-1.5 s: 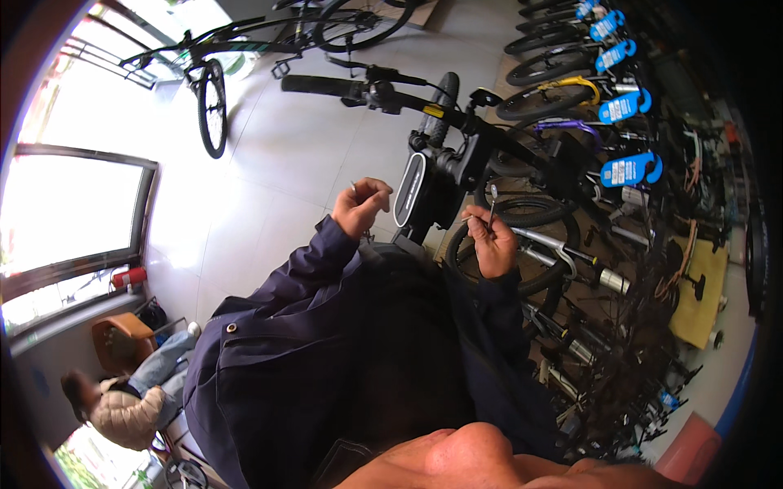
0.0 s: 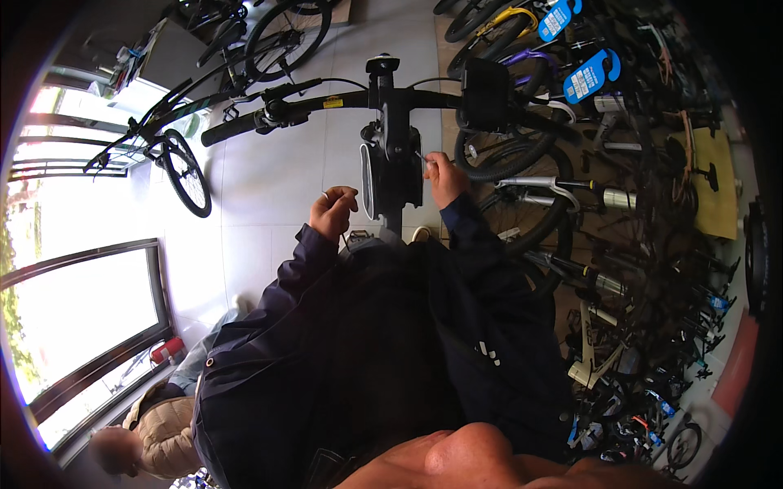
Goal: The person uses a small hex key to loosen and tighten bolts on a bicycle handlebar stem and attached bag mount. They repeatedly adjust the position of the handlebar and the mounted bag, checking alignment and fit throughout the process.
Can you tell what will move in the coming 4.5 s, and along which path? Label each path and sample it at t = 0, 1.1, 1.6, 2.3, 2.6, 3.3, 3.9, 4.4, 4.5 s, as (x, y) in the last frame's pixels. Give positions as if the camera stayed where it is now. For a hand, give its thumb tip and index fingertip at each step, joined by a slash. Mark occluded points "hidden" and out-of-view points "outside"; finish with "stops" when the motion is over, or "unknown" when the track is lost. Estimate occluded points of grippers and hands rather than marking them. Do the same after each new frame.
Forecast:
long silver hex key: (423, 158) hidden hidden (430, 158) (445, 162) (447, 160) (442, 160) stops
left hand: (348, 196)/(354, 194) (365, 191)/(371, 190) (364, 192)/(371, 191) (412, 156)/(408, 166) (413, 152)/(407, 171) (421, 151)/(418, 163) (419, 151)/(416, 161) (420, 152)/(415, 168) (418, 152)/(417, 167)
right hand: (428, 163)/(426, 161) (414, 157)/(419, 150) (413, 160)/(419, 154) (430, 157)/(431, 148) (473, 167)/(467, 165) (462, 168)/(462, 175) (464, 165)/(466, 159) (461, 156)/(460, 160) (460, 167)/(468, 158)

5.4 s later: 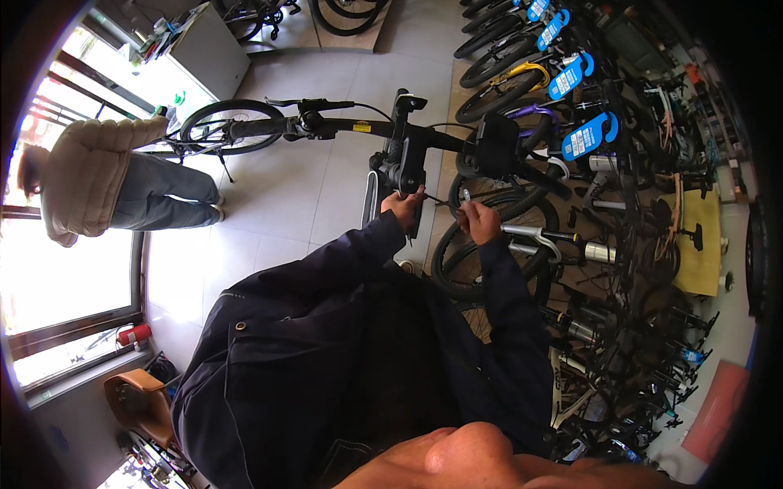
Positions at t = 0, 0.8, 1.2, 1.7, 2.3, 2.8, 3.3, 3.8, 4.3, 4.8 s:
black bicycle with frame bag: (409, 175) (409, 174) (407, 177) (407, 174) (403, 172) (400, 174) (400, 173) (399, 175) (396, 174) (392, 176)
left hand: (422, 186)/(418, 200) (423, 185)/(415, 201) (421, 187)/(421, 194) (420, 186)/(418, 199) (272, 104)/(264, 113) (263, 111)/(258, 119) (262, 109)/(256, 122) (261, 110)/(257, 120) (258, 110)/(252, 120) (248, 111)/(248, 117)
right hand: (463, 205)/(460, 209) (456, 210)/(464, 211) (465, 210)/(470, 196) (461, 211)/(465, 199) (461, 207)/(465, 197) (463, 195)/(456, 207) (457, 205)/(460, 201) (455, 202)/(448, 214) (451, 211)/(459, 204) (451, 202)/(453, 196)

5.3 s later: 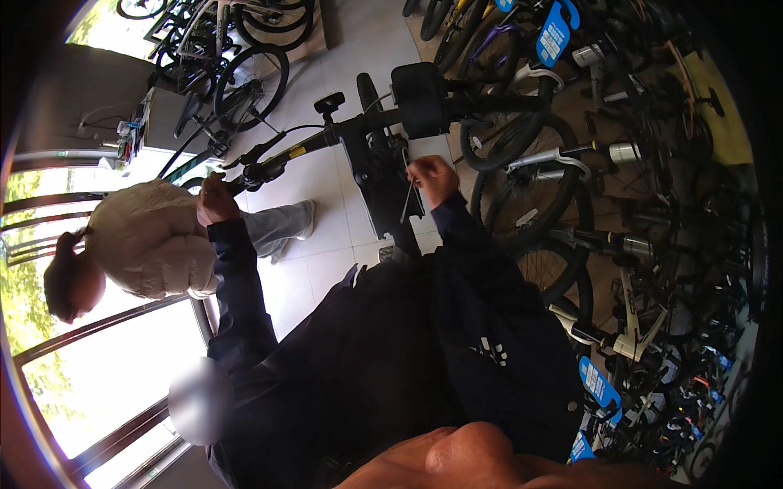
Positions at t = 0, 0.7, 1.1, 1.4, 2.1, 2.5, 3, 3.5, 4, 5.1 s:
long silver hex key: (407, 199) (401, 181) (402, 211) (403, 207) (404, 184) (413, 197) (406, 205) (406, 208) (407, 177) (411, 211)
right hand: (413, 167)/(414, 165) (396, 175)/(400, 174) (394, 170)/(396, 175) (400, 179)/(398, 186) (401, 175)/(393, 187) (404, 168)/(403, 181) (399, 171)/(398, 184) (402, 190)/(399, 205) (402, 167)/(398, 176) (403, 174)/(404, 187)

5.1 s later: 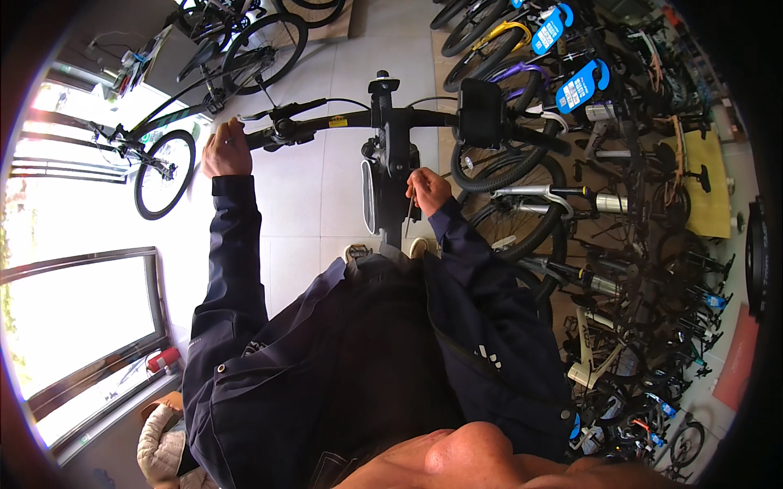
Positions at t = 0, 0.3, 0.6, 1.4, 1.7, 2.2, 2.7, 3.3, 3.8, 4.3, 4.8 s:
long silver hex key: (410, 210) (410, 210) (409, 197) (430, 187) (439, 206) (439, 205) (421, 202) (436, 197) (435, 206) (442, 204) (423, 206)
black bicycle with frame bag: (394, 160) (393, 161) (394, 160) (386, 165) (379, 164) (380, 166) (387, 167) (375, 168) (372, 168) (376, 167) (380, 169)
left hand: (236, 119)/(237, 129) (237, 119)/(237, 130) (237, 118)/(237, 128) (249, 112)/(246, 131) (251, 111)/(248, 130) (253, 109)/(249, 127) (252, 111)/(249, 127) stops
right hand: (412, 174)/(409, 186) (411, 175)/(409, 186) (410, 173)/(409, 177) (416, 201)/(428, 205) (418, 189)/(430, 190) (429, 167)/(431, 175) (425, 169)/(423, 170) (418, 203)/(429, 200) (424, 179)/(420, 187) (431, 169)/(428, 177) (428, 168)/(425, 170)

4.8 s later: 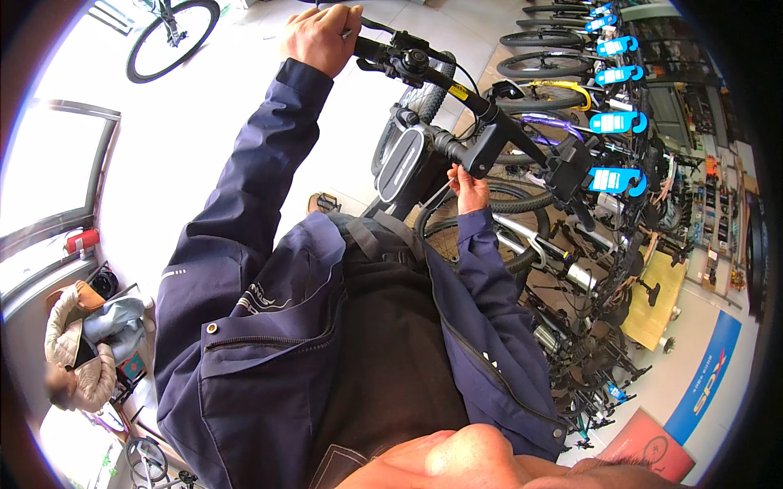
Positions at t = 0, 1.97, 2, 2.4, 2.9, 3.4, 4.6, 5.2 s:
long silver hex key: (436, 196) (442, 192) (441, 191) (449, 189) (465, 191) (455, 210) (442, 198) (452, 190)
right hand: (461, 166)/(454, 165) (462, 169)/(457, 168) (462, 169)/(456, 169) (433, 185)/(436, 190) (441, 195)/(456, 197) (465, 174)/(459, 179) (462, 172)/(456, 171) (425, 191)/(436, 192)

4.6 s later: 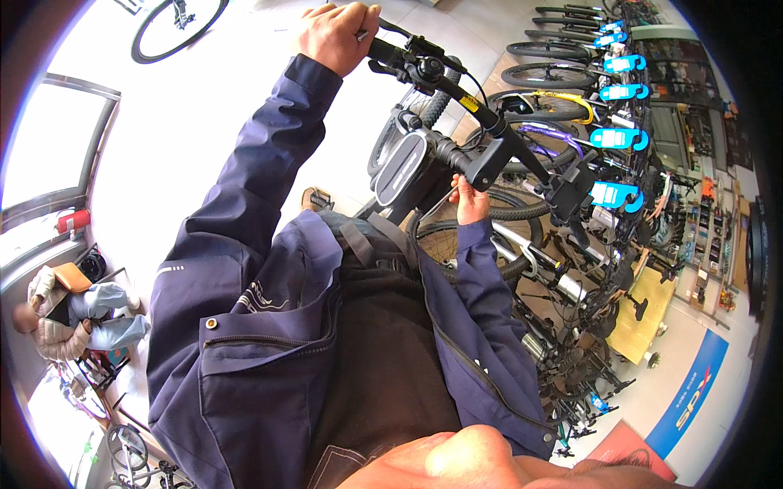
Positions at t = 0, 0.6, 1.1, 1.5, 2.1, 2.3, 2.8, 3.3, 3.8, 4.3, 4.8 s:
long silver hex key: (439, 203) (449, 196) (467, 199) (452, 215) (447, 215) (443, 215) (434, 207) (453, 201) (465, 197) (451, 218) (442, 209)
right hand: (461, 179)/(454, 177) (422, 195)/(433, 197) (448, 202)/(466, 206) (468, 180)/(457, 184) (466, 178)/(459, 182) (466, 179)/(457, 183) (464, 180)/(452, 181) (425, 210)/(438, 212) (444, 210)/(457, 211) (465, 186)/(459, 186) (464, 182)/(457, 183)

